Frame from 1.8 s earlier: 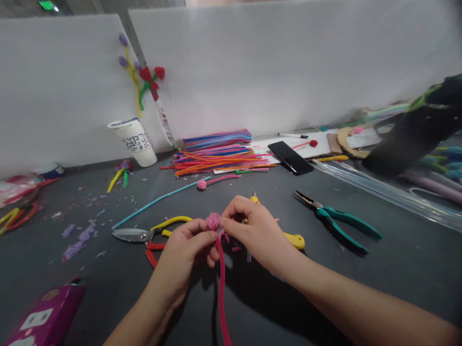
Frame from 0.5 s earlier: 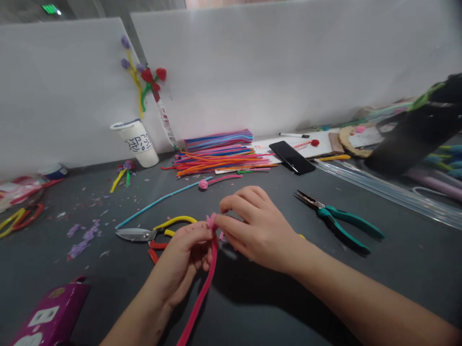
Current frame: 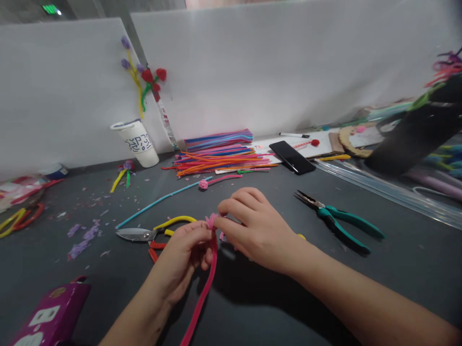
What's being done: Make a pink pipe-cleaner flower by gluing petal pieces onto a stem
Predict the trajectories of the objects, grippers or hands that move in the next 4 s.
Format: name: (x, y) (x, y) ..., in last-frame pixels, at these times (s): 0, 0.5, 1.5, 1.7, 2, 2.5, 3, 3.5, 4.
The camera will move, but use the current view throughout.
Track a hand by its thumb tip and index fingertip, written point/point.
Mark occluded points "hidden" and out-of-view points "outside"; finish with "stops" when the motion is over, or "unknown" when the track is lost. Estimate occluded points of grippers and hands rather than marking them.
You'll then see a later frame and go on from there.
pink pipe-cleaner flower with long stem: (212, 222) (213, 220) (216, 223) (216, 223) (217, 223) (210, 223) (203, 250) (205, 248) (208, 247)
left hand: (217, 233)/(212, 240) (215, 230)/(213, 237) (222, 229)/(220, 241) (222, 228)/(220, 241) (223, 228)/(220, 242) (213, 230)/(214, 233) (211, 258)/(216, 246) unknown
right hand: (222, 224)/(217, 228) (226, 217)/(226, 222) (227, 217)/(229, 226) (227, 219)/(228, 226) (230, 216)/(230, 223) (238, 234)/(234, 240) (242, 241)/(237, 249) (242, 243)/(233, 251) (238, 250)/(224, 252)

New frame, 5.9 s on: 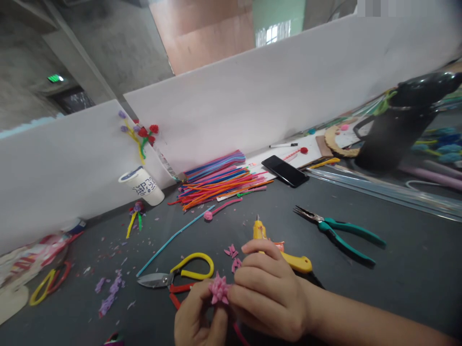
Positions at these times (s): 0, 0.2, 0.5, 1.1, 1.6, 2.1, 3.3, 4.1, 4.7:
pink pipe-cleaner flower with long stem: (219, 290) (218, 283) (217, 262) (219, 265) (219, 265) (199, 256) (199, 253) (188, 250) (175, 290)
yellow hot glue gun: (273, 247) (273, 247) (273, 247) (273, 247) (273, 247) (264, 246) (249, 222) (256, 282) (234, 322)
right hand: (238, 297)/(229, 297) (235, 285)/(227, 287) (230, 269)/(223, 268) (226, 267)/(224, 270) (226, 268)/(224, 270) (258, 241)/(260, 241) (245, 235)/(249, 235) (234, 288)/(237, 296) (248, 319)/(243, 322)

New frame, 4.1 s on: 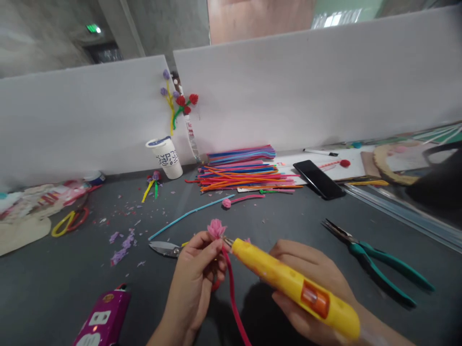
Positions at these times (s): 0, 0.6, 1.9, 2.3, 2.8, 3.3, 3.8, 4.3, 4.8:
pink pipe-cleaner flower with long stem: (217, 231) (214, 269) (213, 237) (213, 236) (212, 234) (219, 231) (226, 233) (223, 231) (232, 239)
yellow hot glue gun: (296, 285) (280, 323) (271, 292) (271, 291) (268, 290) (276, 239) (295, 246) stops
left hand: (224, 240)/(219, 242) (216, 275)/(226, 265) (226, 243)/(217, 253) (225, 243)/(216, 251) (223, 242)/(215, 252) (225, 239)/(220, 251) (232, 239)/(225, 250) (231, 240)/(228, 245) (240, 249)/(234, 253)
right hand: (270, 284)/(271, 293) (306, 328)/(283, 323) (263, 290)/(278, 307) (264, 289)/(279, 307) (262, 284)/(279, 305) (287, 246)/(285, 246) (253, 243)/(254, 248) (242, 240)/(241, 246) (248, 245)/(251, 251)

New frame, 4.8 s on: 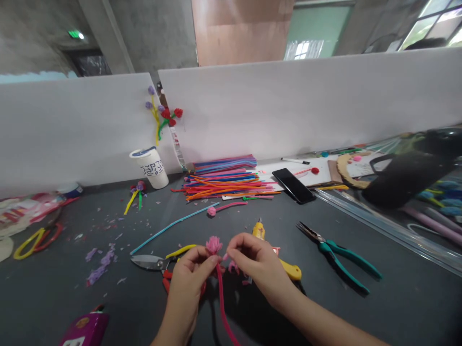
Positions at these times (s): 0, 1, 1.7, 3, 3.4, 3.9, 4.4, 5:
pink pipe-cleaner flower with long stem: (214, 247) (219, 251) (220, 266) (221, 292) (216, 294) (224, 291) (225, 292) (216, 285)
left hand: (220, 256)/(215, 261) (226, 261)/(223, 260) (221, 274)/(224, 277) (225, 305)/(225, 294) (218, 299)/(222, 297) (219, 299)/(223, 293) (219, 297)/(225, 293) (213, 293)/(224, 286)
right hand: (227, 252)/(231, 257) (224, 250)/(226, 255) (234, 276)/(226, 277) (235, 289)/(245, 316) (247, 291)/(242, 308) (256, 303)/(235, 305) (253, 303)/(235, 305) (244, 287)/(236, 295)

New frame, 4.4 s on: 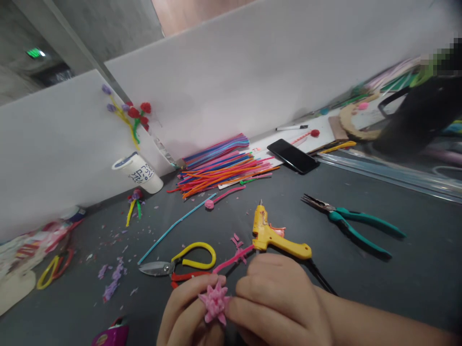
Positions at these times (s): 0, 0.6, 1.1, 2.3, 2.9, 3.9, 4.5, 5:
pink pipe-cleaner flower with long stem: (215, 303) (212, 290) (210, 254) (220, 258) stops
left hand: (213, 306)/(219, 302) (212, 298)/(218, 292) (219, 260)/(218, 263) (226, 262)/(225, 274) stops
right hand: (240, 320)/(229, 314) (236, 293)/(228, 304) (237, 262)/(236, 277) (226, 258)/(225, 265) (230, 258)/(227, 265) (230, 257)/(229, 266) stops

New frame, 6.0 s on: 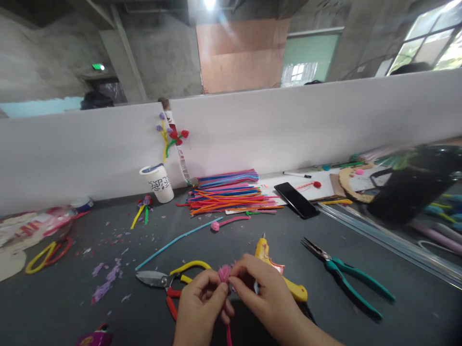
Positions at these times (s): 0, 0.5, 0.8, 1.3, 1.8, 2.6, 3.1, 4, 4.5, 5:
pink pipe-cleaner flower with long stem: (224, 274) (225, 272) (223, 266) (227, 271) (206, 255) (179, 240) (188, 244) (190, 279) (196, 257) (198, 259)
yellow hot glue gun: (271, 263) (271, 263) (271, 263) (271, 263) (271, 263) (271, 263) (264, 264) (273, 286) (249, 304) (250, 304)
left hand: (233, 280)/(228, 294) (234, 279)/(230, 290) (234, 277)/(225, 285) (229, 283)/(229, 286) (214, 264)/(213, 265) (183, 246)/(180, 254) (189, 250)/(186, 260) (193, 282)/(190, 292) (200, 263)/(195, 273) (202, 265)/(197, 274)
right hand: (233, 277)/(229, 285) (233, 276)/(229, 283) (238, 273)/(234, 275) (235, 283)/(237, 290) (242, 290)/(247, 299) outside (273, 268)/(269, 258) (256, 287)/(253, 288) (237, 319)/(247, 326) (236, 315)/(247, 324)

